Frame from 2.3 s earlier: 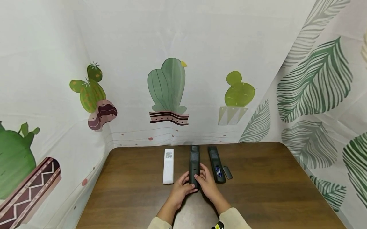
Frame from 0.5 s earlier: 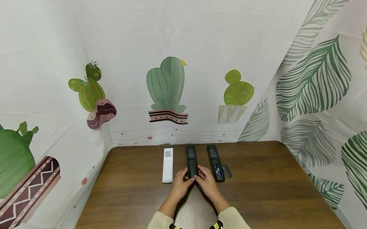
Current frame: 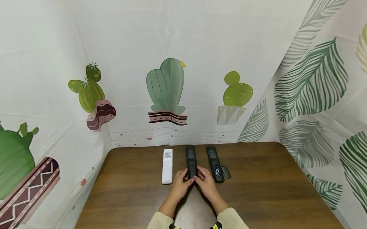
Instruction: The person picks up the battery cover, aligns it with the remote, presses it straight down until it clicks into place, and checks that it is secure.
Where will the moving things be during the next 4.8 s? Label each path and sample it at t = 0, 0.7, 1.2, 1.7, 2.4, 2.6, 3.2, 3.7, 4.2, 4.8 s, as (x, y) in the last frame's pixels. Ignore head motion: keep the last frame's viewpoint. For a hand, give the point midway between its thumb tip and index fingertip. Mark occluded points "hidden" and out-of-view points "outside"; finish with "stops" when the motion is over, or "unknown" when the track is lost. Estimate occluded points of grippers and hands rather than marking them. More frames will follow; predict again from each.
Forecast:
right hand: (197, 172) (197, 172) (197, 172) (196, 172) (196, 172) (196, 173) (196, 173) (198, 171) (199, 169) (203, 166)

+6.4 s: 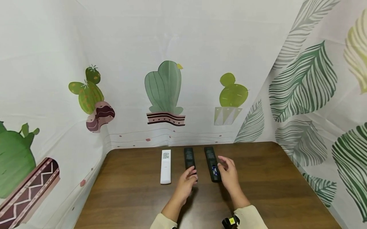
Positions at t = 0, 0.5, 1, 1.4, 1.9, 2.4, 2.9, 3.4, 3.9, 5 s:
left hand: (197, 173) (199, 174) (202, 176) (204, 177) (208, 178) (212, 178) stops
right hand: (220, 161) (227, 162) (228, 166) (227, 169) (226, 170) (226, 171) (226, 170) (224, 169) (223, 169) (221, 171)

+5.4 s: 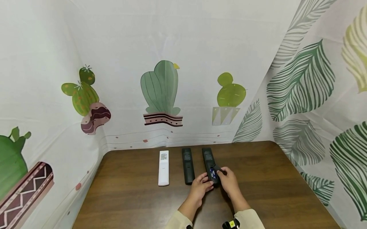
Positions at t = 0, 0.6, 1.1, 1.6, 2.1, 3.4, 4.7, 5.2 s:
black remote control: (210, 166) (207, 164) (202, 163) (198, 164) (195, 163) stops
black battery cover: (217, 170) (215, 168) (211, 168) (207, 169) (205, 170) (202, 168) (198, 171) (196, 173)
left hand: (212, 179) (208, 177) (203, 176) (200, 177) (196, 176) stops
right hand: (220, 172) (217, 170) (213, 170) (210, 171) (207, 171) (204, 167) (199, 168) (198, 170)

